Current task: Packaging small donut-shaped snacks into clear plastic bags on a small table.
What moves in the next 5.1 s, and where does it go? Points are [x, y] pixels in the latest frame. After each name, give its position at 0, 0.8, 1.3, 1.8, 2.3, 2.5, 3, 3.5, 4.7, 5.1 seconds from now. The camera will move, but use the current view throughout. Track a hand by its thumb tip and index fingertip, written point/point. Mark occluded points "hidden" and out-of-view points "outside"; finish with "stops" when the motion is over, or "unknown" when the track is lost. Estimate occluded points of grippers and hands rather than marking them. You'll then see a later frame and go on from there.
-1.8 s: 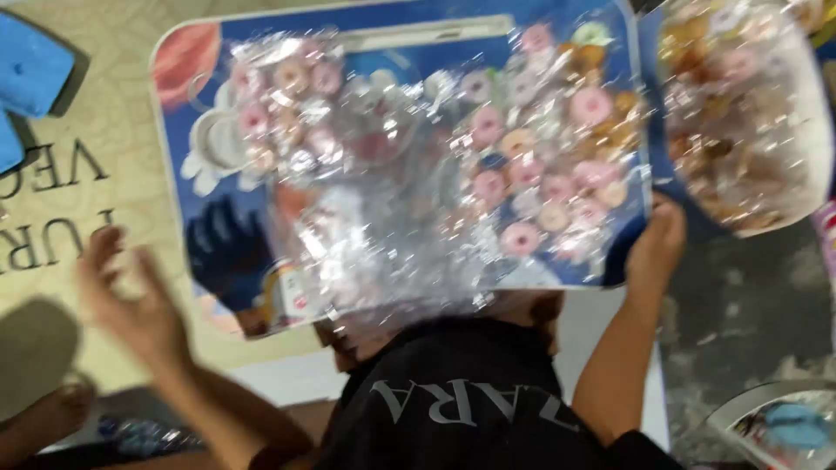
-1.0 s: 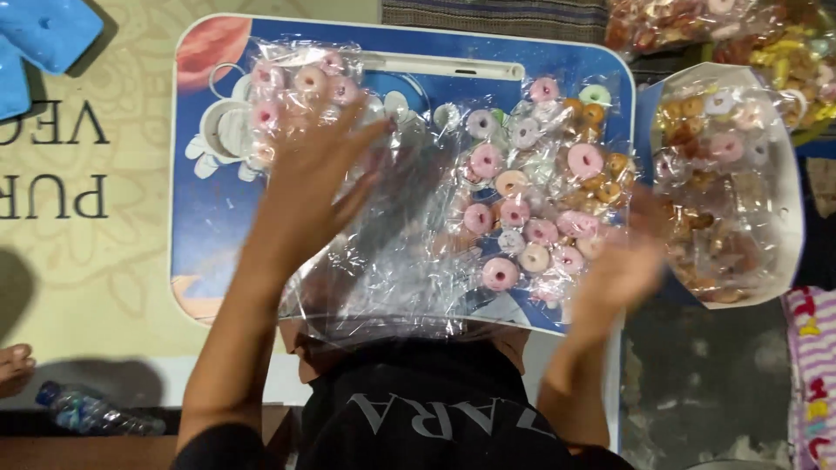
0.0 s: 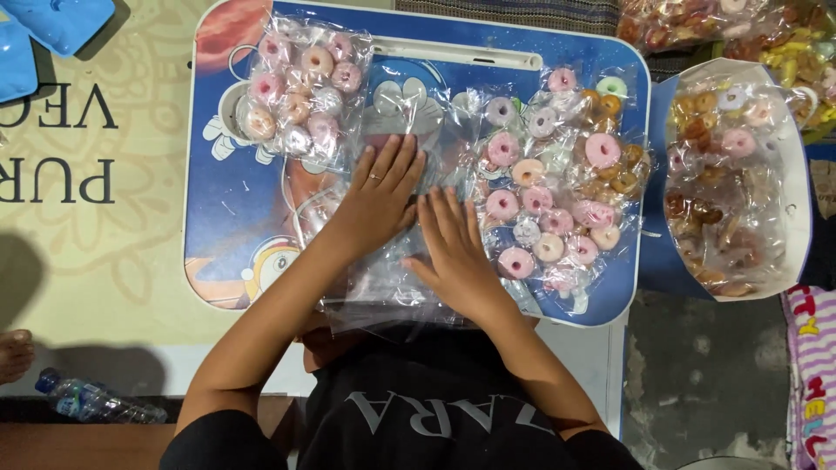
left hand: [411, 207]/[420, 152] [406, 292]/[409, 250] [405, 233]/[399, 233] [433, 175]/[443, 136] [423, 198]/[431, 145] [401, 220]/[412, 174] [328, 237]/[334, 197] [301, 252]/[241, 207] [263, 255]/[240, 214] [311, 249]/[285, 211]
right hand: [406, 258]/[421, 199] [432, 250]/[443, 195] [460, 229]/[458, 186] [405, 250]/[425, 199] [403, 252]/[423, 203] [405, 252]/[424, 202] [406, 254]/[425, 203] [407, 255]/[429, 203] [716, 196]/outside [426, 244]/[424, 196]

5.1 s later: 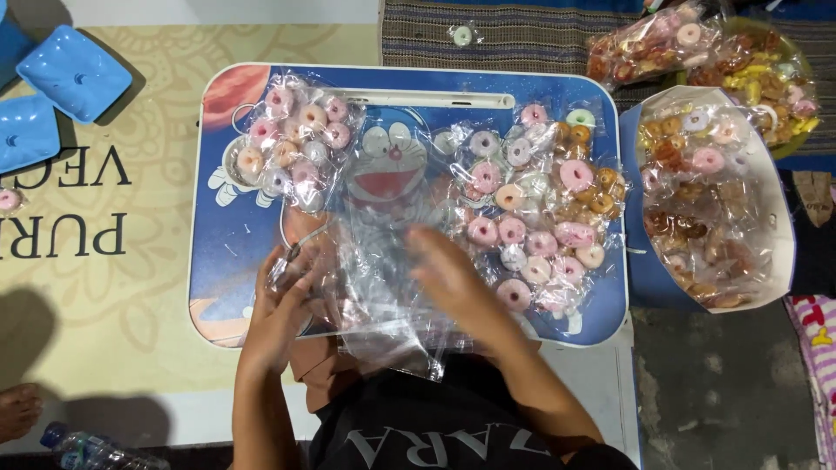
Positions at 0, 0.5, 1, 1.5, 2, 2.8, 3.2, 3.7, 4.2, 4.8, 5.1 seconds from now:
clear plastic bag: [376, 255] [379, 258] [363, 246] [373, 239] [367, 245] [369, 233] [372, 240] [381, 239] [380, 225] [389, 217] [388, 217]
filled bag of pastel donut snacks: [295, 141] [295, 141] [295, 141] [284, 119] [228, 145] [234, 148] stops
left hand: [305, 280]/[280, 246] [348, 273]/[316, 236] [287, 277]/[224, 236] [343, 166]/[331, 119] [296, 225]/[250, 184] [304, 238]/[295, 207] [311, 157]/[314, 146] [332, 140]/[328, 100] [402, 215]/[401, 171] [409, 254]/[413, 226] [411, 273]/[416, 237]
right hand: [413, 268]/[407, 223] [388, 295]/[386, 248] [368, 292]/[362, 248] [342, 311]/[333, 258] [332, 310]/[331, 252] [390, 271]/[379, 228] [364, 317]/[353, 263] [374, 280]/[366, 245] [385, 309]/[378, 263] [580, 200]/[591, 174] [552, 178]/[576, 169]

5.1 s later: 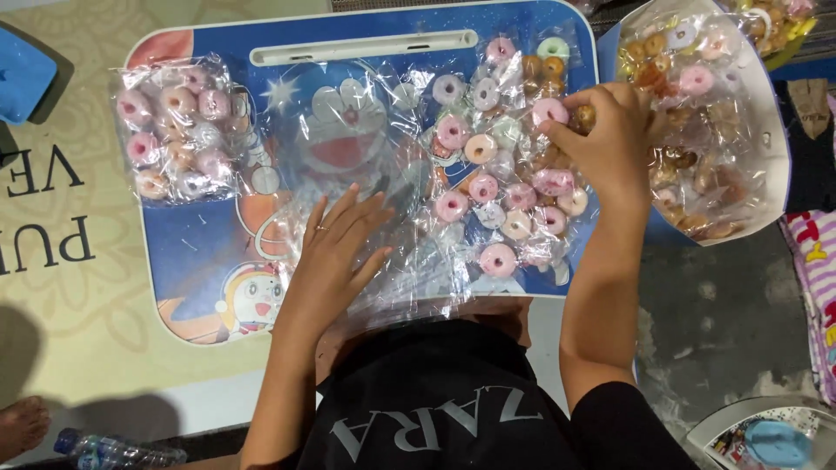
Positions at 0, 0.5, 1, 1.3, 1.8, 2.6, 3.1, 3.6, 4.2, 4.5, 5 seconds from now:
wrapped pink donut snack: [550, 115] [577, 100] [372, 233] [450, 202] [464, 201] [473, 264] [411, 237] [408, 224] [364, 162] [370, 162] [338, 137]
left hand: [390, 253]/[391, 214] [385, 261]/[373, 211] [378, 255]/[365, 203] [379, 256]/[369, 203] [377, 260]/[371, 250] [366, 237]/[368, 208] [376, 240]/[368, 233] [380, 234]/[371, 232] [384, 242]/[375, 241] [380, 242]/[367, 240] [384, 248]/[373, 245]
right hand: [540, 129]/[566, 115] [568, 116]/[592, 82] [361, 242]/[363, 220] [439, 206]/[443, 198] [451, 208]/[461, 201] [455, 264]/[479, 250] [403, 253]/[416, 235] [402, 287]/[394, 256] [363, 236]/[351, 200] [398, 224]/[372, 196] [345, 190]/[318, 157]

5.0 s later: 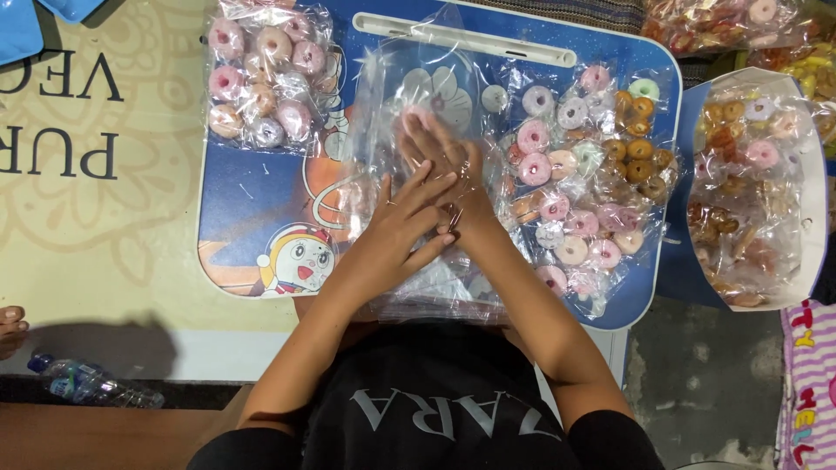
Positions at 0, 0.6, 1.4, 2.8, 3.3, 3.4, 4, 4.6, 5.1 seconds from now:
clear plastic bag: [428, 176] [424, 175] [423, 183] [427, 187] [432, 183] [432, 184] [428, 190] [416, 192] [420, 193]
wrapped pink donut snack: [417, 121] [416, 109] [383, 101] [388, 122] [382, 115] [381, 116] stops
left hand: [453, 239]/[441, 234] [529, 219]/[530, 179] [530, 203]/[544, 208] [526, 218]/[537, 235] [529, 226]/[543, 242] [527, 226]/[540, 243] [484, 199]/[462, 132] [403, 175]/[384, 124] [403, 177]/[393, 130]
right hand: [409, 174]/[395, 136] [410, 156]/[416, 107] [401, 138]/[377, 105] [401, 145]/[386, 119] [402, 157]/[378, 119] [403, 154]/[376, 119] [378, 156]/[374, 112] [404, 173]/[384, 116] [402, 173]/[385, 133]

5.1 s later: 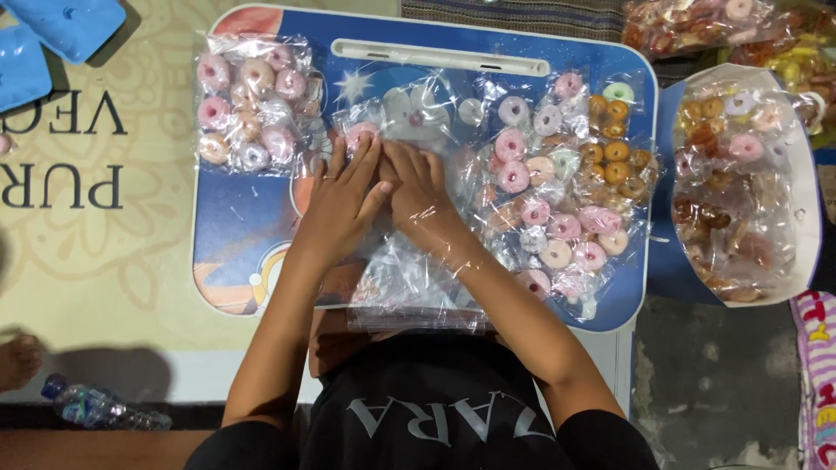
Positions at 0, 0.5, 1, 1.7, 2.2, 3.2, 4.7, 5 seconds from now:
clear plastic bag: [408, 202] [414, 203] [427, 210] [420, 202] [424, 201] [420, 214] [417, 203] [413, 200]
wrapped peach donut snack: [539, 170] [539, 170] [539, 170] [551, 152] [572, 144] [427, 141] [547, 181] [471, 303]
left hand: [389, 187]/[378, 144] [380, 183]/[387, 156] [389, 197]/[394, 151] [378, 197]/[389, 153] [388, 204]/[393, 152] [422, 148]/[413, 117] [435, 268]/[466, 235] [442, 246]/[462, 227]
right hand: [389, 183]/[371, 147] [421, 260]/[399, 223] [557, 280]/[542, 247] [566, 145]/[568, 137] [593, 140]/[594, 137] [459, 153]/[479, 123] [557, 194]/[600, 160] [495, 297]/[485, 289]

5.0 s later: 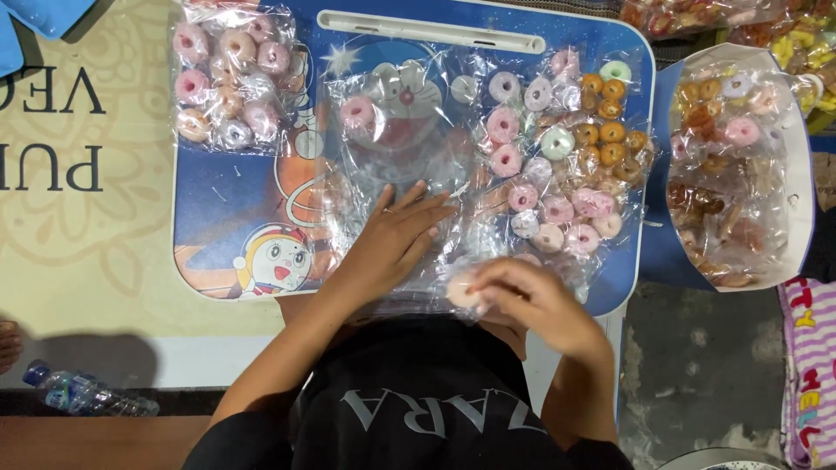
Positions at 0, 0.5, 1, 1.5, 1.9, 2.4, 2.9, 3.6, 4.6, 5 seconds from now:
wrapped peach donut snack: [464, 290] [450, 256] [427, 205] [404, 152] [424, 139] [433, 131] [442, 126] [411, 107] hidden hidden
left hand: [435, 231]/[455, 212] [445, 246]/[462, 208] [452, 244]/[467, 218] [455, 239]/[469, 214] [458, 236]/[471, 212] [460, 236]/[475, 210] [466, 232]/[483, 210] [412, 121]/[407, 66] [402, 131]/[406, 82] [401, 134]/[404, 86]
right hand: [488, 283]/[478, 275] [477, 340]/[454, 297] [428, 291]/[424, 262] [389, 224]/[386, 191] [397, 194]/[397, 170] [437, 197]/[438, 178] [391, 184]/[399, 159] [410, 154]/[418, 110] [402, 151]/[391, 124] [413, 158]/[394, 114]

